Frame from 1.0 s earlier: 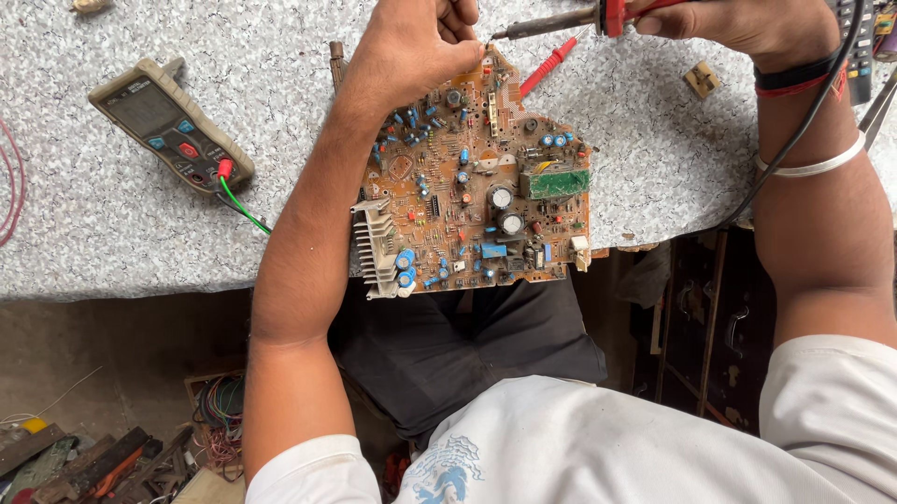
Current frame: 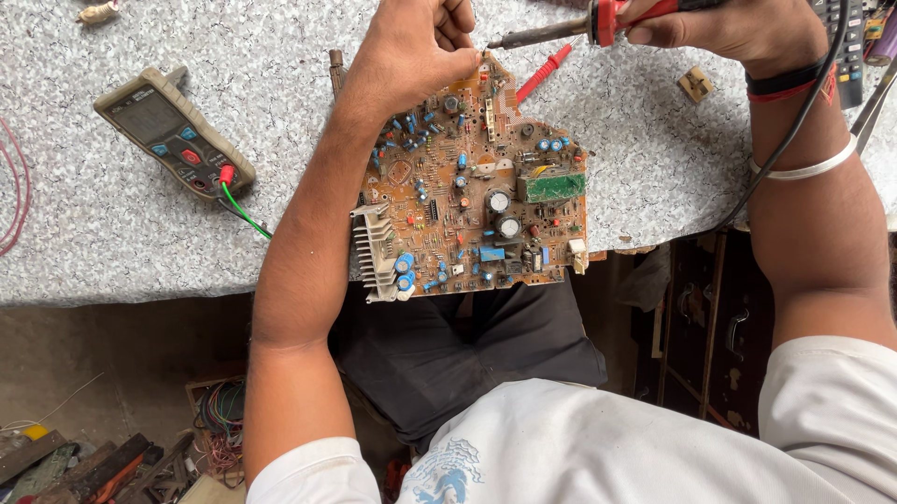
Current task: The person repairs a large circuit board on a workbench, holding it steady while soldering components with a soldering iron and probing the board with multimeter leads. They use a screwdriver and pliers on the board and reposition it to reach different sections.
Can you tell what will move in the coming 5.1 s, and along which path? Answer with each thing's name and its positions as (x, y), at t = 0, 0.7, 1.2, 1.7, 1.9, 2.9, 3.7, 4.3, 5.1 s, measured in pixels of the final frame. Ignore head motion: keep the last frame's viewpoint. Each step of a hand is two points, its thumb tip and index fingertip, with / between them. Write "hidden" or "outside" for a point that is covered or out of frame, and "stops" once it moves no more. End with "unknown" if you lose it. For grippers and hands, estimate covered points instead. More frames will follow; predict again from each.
red and black soldering iron: (614, 20) (614, 19) (617, 18) outside outside outside outside (614, 13) (605, 19)
left hand: (476, 51)/(465, 32) (475, 51)/(464, 31) (476, 52)/(463, 32) (488, 54)/(479, 42) (491, 50)/(481, 43) (479, 34)/(474, 36) outside/(444, 13) (447, 18)/(454, 29) (449, 19)/(454, 29)

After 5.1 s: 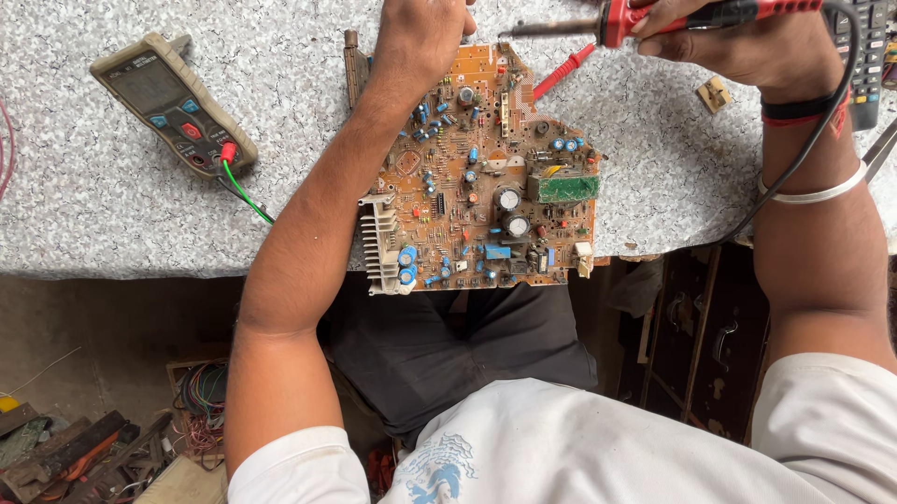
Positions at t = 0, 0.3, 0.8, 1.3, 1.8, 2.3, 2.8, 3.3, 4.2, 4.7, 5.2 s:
red and black soldering iron: (628, 21) (638, 11) (630, 21) (627, 27) outside outside outside outside outside stops
left hand: (465, 10)/(469, 21) outside/(463, 11) outside/(461, 14) outside/(464, 11) outside/(465, 5) (501, 28)/(485, 27) (502, 28)/(479, 35) (497, 42)/(489, 41) (496, 35)/(490, 34) (497, 40)/(492, 34) (502, 56)/(490, 43)
right hand: (652, 54)/(649, 36) (656, 39)/(655, 32) (652, 51)/(652, 38) (656, 53)/(649, 39) (678, 16)/(680, 21) outside outside outside outside outside outside

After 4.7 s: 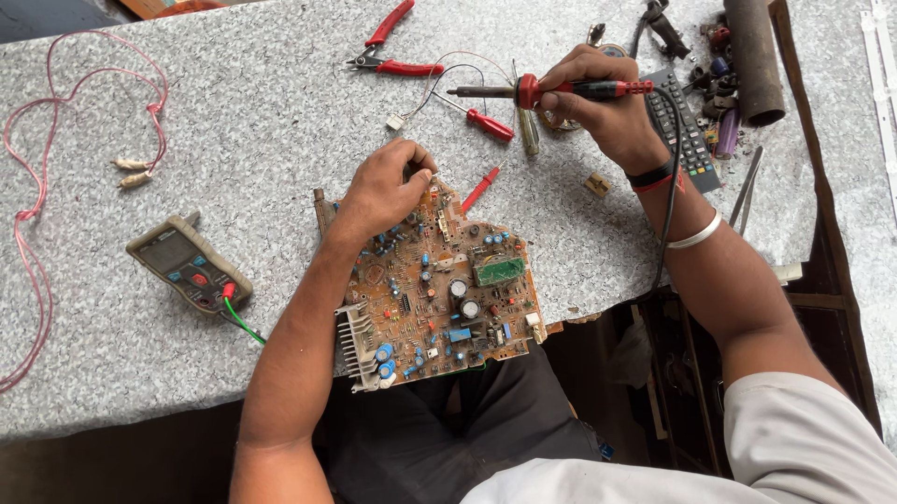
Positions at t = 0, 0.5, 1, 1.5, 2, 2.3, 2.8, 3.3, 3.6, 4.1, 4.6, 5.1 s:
red and black soldering iron: (540, 91) (541, 93) (557, 100) (532, 134) (526, 139) stops
right hand: (544, 102)/(543, 92) (547, 96)/(544, 86) (574, 85)/(556, 99) (560, 115)/(546, 136) (562, 121)/(552, 143) (557, 123)/(545, 141) (542, 124)/(532, 140) (536, 127)/(534, 144) (543, 122)/(530, 137) (553, 123)/(534, 134) stops

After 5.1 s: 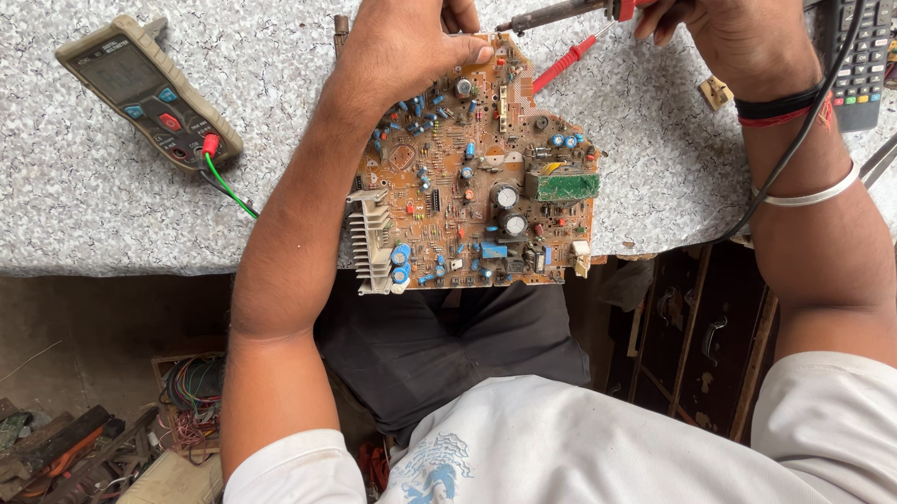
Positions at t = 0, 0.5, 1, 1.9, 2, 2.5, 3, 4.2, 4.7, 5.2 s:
red and black soldering iron: (631, 4) (633, 3) (635, 3) outside outside outside outside outside (778, 51) outside
left hand: (489, 53)/(470, 37) (493, 40)/(472, 35) (484, 18)/(464, 17) (491, 32)/(464, 29) (489, 35)/(465, 31) (485, 41)/(462, 33) (489, 36)/(463, 29) (480, 24)/(457, 27) (486, 32)/(473, 30) (474, 47)/(478, 34)
right hand: outside/(659, 4) outside/(667, 9) outside/(667, 6) outside outside outside outside outside unknown

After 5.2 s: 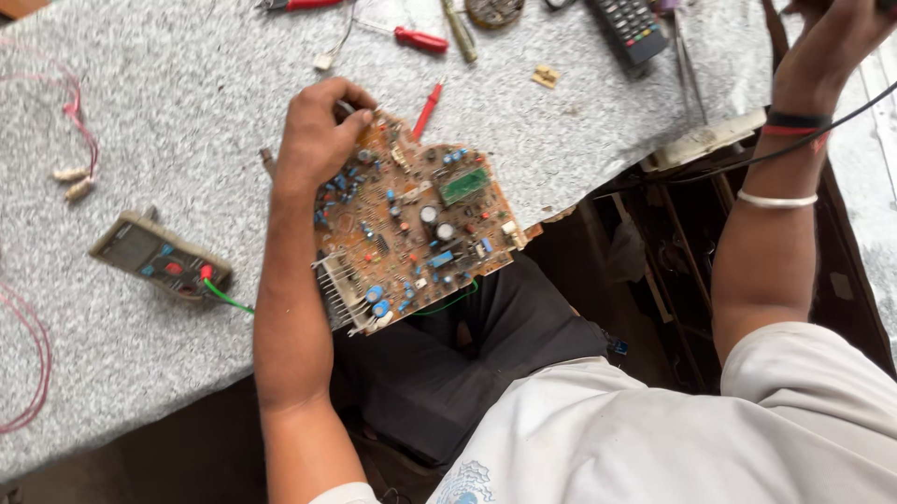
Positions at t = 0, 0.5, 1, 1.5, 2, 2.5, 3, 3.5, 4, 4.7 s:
red and black soldering iron: (686, 12) (807, 8) outside stops
left hand: (370, 114)/(369, 104) (371, 115)/(371, 105) (378, 114)/(373, 107) (382, 109)/(374, 102) (377, 111)/(368, 100) (381, 113)/(364, 87) (383, 124)/(358, 64) (383, 124)/(367, 92) stops
right hand: outside outside/(821, 6) (723, 12)/outside outside (386, 93)/(373, 86) (387, 106)/(371, 99) (382, 112)/(378, 101) stops

